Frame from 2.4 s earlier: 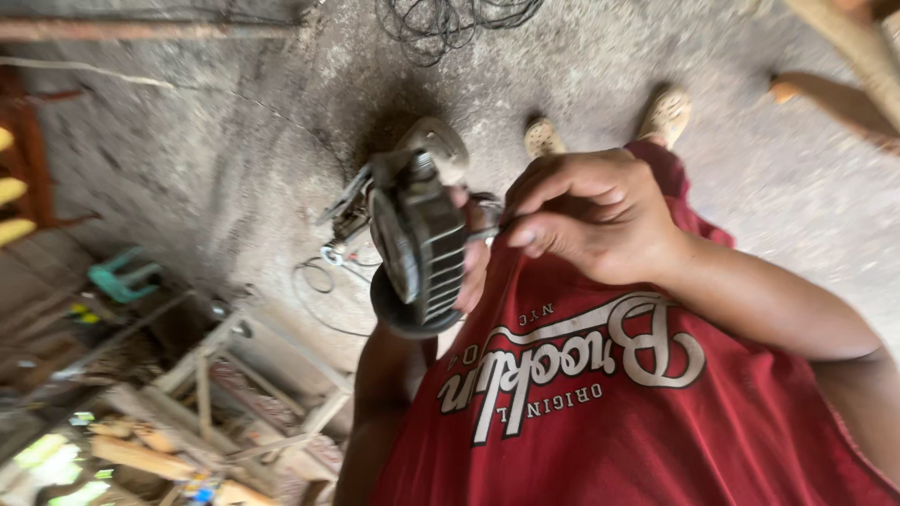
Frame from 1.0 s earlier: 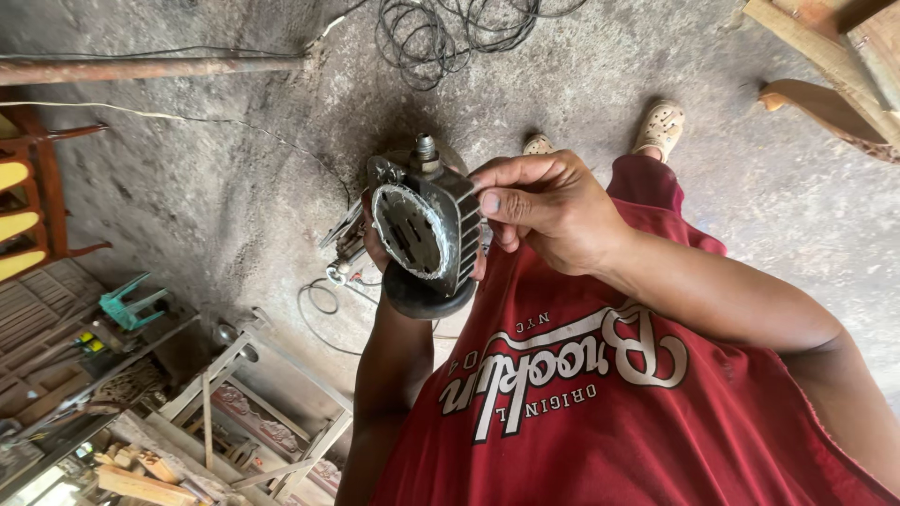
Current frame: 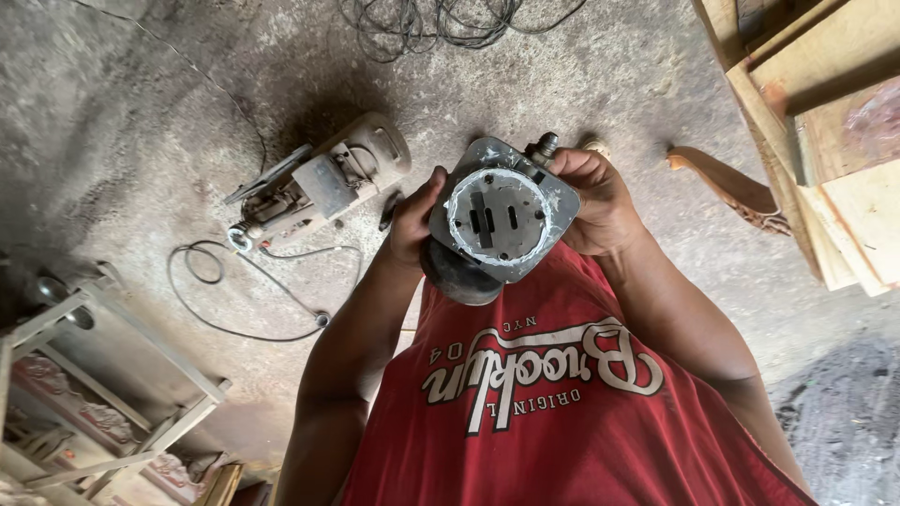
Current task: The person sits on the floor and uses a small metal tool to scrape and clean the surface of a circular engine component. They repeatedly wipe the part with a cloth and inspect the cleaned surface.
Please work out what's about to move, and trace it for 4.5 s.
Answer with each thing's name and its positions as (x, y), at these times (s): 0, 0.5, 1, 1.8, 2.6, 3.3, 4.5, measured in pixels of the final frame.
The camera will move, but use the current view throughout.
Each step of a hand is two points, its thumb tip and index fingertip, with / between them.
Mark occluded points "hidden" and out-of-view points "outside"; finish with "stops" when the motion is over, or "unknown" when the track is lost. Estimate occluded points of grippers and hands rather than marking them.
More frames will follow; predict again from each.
finned metal cylinder head with black air filter: (499, 218) (508, 209) (511, 198) (513, 213) (492, 184) (494, 132) (461, 134)
left hand: (462, 246)/(435, 195) (478, 240)/(456, 178) (457, 182)/(489, 171) (458, 191)/(501, 191) (423, 191)/(490, 167) (457, 194)/(475, 109) (447, 219)/(419, 219)
right hand: (558, 193)/(550, 173) (577, 190)/(555, 188) (596, 167)/(566, 181) (586, 169)/(565, 174) outside outside (607, 46)/(585, 37)

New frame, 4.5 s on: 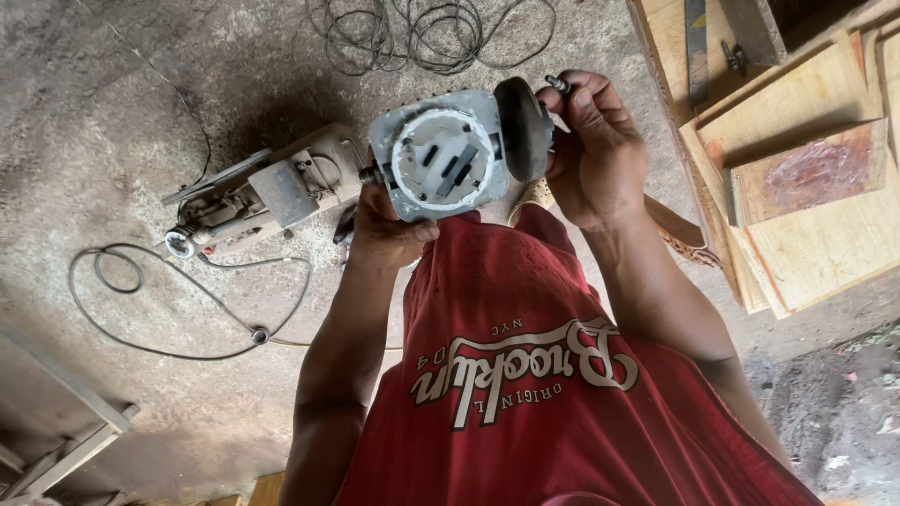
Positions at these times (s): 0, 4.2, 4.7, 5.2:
finned metal cylinder head with black air filter: (450, 155) hidden (400, 76) (420, 13)
left hand: (431, 236)/(404, 234) (336, 98)/(411, 119) (366, 106)/(399, 108) (406, 125)/(393, 42)

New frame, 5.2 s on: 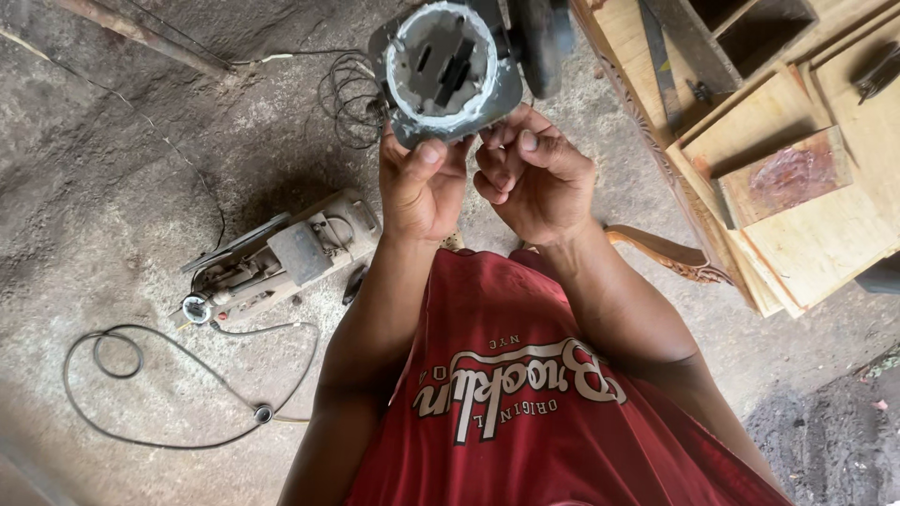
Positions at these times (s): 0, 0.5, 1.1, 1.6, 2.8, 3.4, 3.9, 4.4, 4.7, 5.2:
finned metal cylinder head with black air filter: (450, 63) (470, 114) (417, 201) (358, 244) (281, 344) (297, 359) (297, 426) outside outside outside
left hand: (441, 152)/(424, 90) (474, 195)/(433, 141) (466, 262)/(418, 227) (410, 296)/(354, 260) (359, 348)/(260, 373) (367, 347)/(288, 397) (370, 417)/(317, 448) outside outside outside
right hand: (533, 138)/(511, 130) (560, 139)/(519, 137) (517, 177)/(499, 190) (448, 224)/(430, 228) (326, 297)/(313, 306) (334, 236)/(319, 226) (235, 378)/(232, 386) outside outside outside

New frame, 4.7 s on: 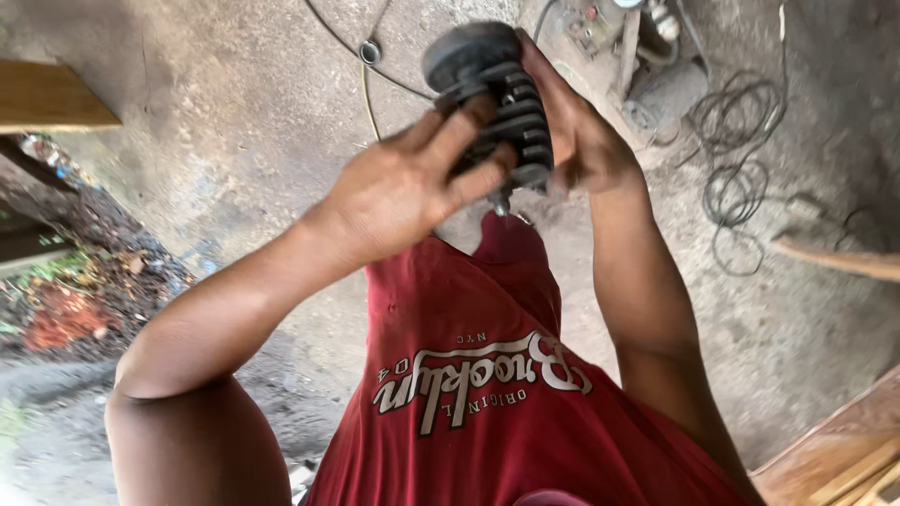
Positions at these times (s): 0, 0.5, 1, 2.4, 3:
finned metal cylinder head with black air filter: (495, 115) (453, 38) (432, 62) outside outside
left hand: (450, 172)/(498, 155) (414, 102)/(484, 15) (377, 87)/(440, 39) (449, 2)/(531, 1) outside
right hand: (569, 193)/(505, 38) (533, 19)/(451, 40) (496, 46)/(425, 68) (543, 100)/(537, 81) (533, 38)/outside

